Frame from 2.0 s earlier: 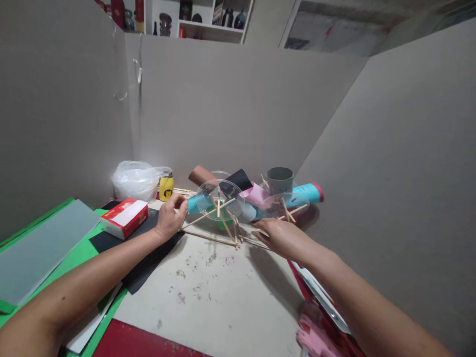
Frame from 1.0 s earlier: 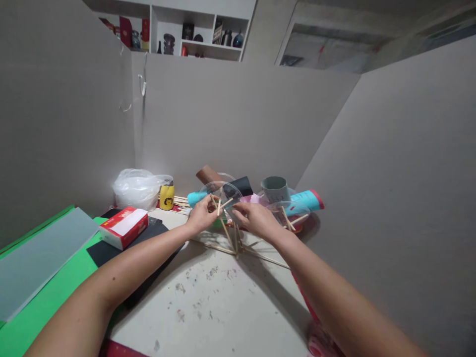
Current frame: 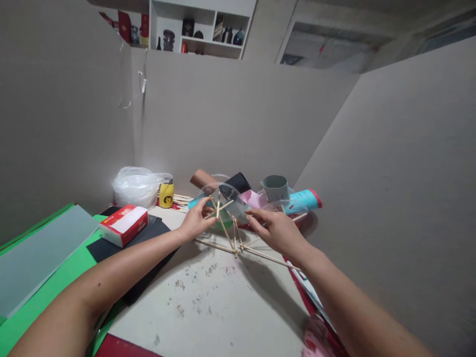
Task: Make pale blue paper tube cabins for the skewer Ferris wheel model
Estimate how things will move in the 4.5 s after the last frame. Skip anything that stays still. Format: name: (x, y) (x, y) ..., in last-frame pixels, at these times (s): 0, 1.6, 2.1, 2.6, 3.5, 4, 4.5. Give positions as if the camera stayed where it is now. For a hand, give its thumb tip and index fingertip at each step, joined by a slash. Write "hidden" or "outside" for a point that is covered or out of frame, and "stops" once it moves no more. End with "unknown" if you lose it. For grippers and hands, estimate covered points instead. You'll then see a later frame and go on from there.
left hand: (218, 218)/(214, 201) (196, 317)/(201, 299) outside unknown

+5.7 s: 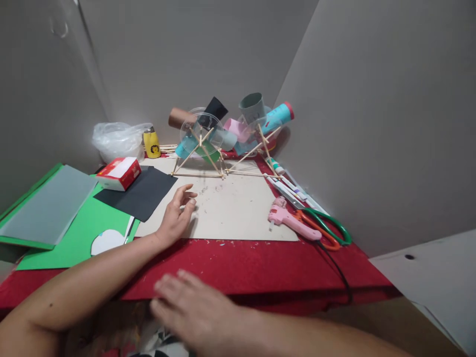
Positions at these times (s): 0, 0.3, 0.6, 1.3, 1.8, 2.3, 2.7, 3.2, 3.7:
pink hot glue gun: (287, 218) (287, 218) (287, 218) (284, 216) (303, 202) (303, 205) (286, 206) (291, 205) (296, 202)
left hand: (194, 201)/(193, 188) (192, 199)/(191, 188) (191, 197)/(189, 190) (195, 206)/(193, 192) (196, 207)/(195, 193) (197, 208)/(196, 194) (197, 209)/(198, 196) (195, 211)/(198, 198) (195, 212)/(199, 199)
right hand: outside/(158, 298) (221, 288)/(208, 255) (173, 334)/(164, 281) (288, 225)/(287, 214) (308, 214)/(302, 207) (305, 205)/(293, 203) (294, 226)/(291, 207) (292, 222)/(288, 205) (298, 224)/(295, 204)

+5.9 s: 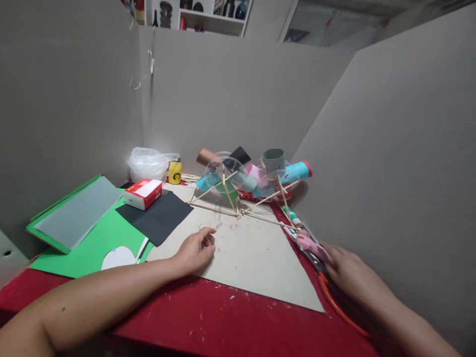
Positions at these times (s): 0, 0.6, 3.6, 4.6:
left hand: (211, 248)/(217, 235) (211, 250)/(217, 235) (219, 238)/(221, 241) (148, 199)/(142, 181)
right hand: (320, 255)/(310, 247) (225, 266)/(209, 255) (216, 267)/(228, 279) (215, 265)/(227, 278)

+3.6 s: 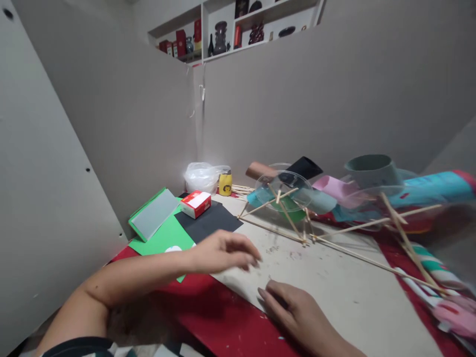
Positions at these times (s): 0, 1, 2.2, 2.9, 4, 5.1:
pale blue paper sheet: (155, 213) (155, 213) (158, 218) (157, 218) (268, 300) (265, 314)
left hand: (255, 260)/(258, 263) (199, 208)/(195, 191) (175, 197)/(172, 185) (150, 220)/(150, 208) (243, 292)/(235, 281) (253, 271)/(261, 267)
right hand: (261, 290)/(276, 310) (261, 288)/(276, 308) (261, 287)/(272, 304) (260, 296)/(268, 311) (284, 275)/(279, 283) (276, 279)/(269, 276)

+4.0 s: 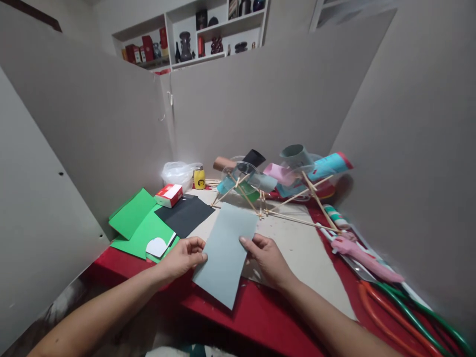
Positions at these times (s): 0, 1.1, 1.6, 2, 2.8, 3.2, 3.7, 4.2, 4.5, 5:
pale blue paper sheet: (226, 254) (226, 263) (229, 245) (232, 237) (231, 237) (224, 239) (225, 249) (220, 242) (220, 238) (223, 235)
left hand: (211, 255)/(206, 251) (220, 242)/(227, 240) (222, 249)/(229, 236) (221, 247)/(225, 248) (220, 247)/(226, 245) (214, 232)/(217, 229) (216, 227)/(223, 226) (217, 232)/(217, 224) (216, 232)/(214, 221) (220, 242)/(226, 241)
right hand: (238, 237)/(238, 246) (236, 243)/(232, 244) (240, 235)/(238, 231) (237, 237)/(234, 236) (248, 242)/(234, 231) (251, 239)/(237, 228) (246, 244)/(232, 232) (246, 237)/(238, 224) (238, 235)/(240, 242) (236, 240)/(235, 243)

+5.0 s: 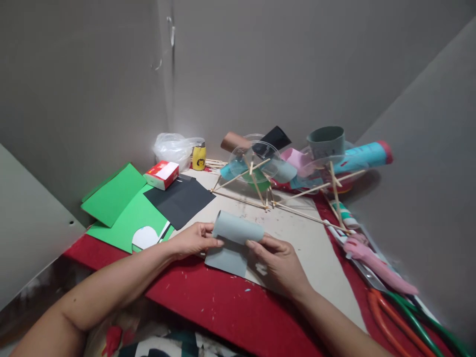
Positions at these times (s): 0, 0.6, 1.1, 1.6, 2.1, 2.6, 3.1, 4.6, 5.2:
pale blue paper sheet: (235, 240) (236, 243) (237, 242) (234, 244) (226, 236) (227, 235) (229, 244) (235, 247) (240, 250)
left hand: (228, 245)/(232, 240) (220, 244)/(217, 246) (215, 236)/(216, 238) (216, 227)/(220, 235) (213, 234)/(217, 237) (220, 236)/(223, 231) (226, 244)/(222, 245) (225, 237)/(220, 246) (227, 240)/(222, 253)
right hand: (247, 242)/(243, 244) (249, 248)/(245, 245) (252, 251)/(247, 255) unknown

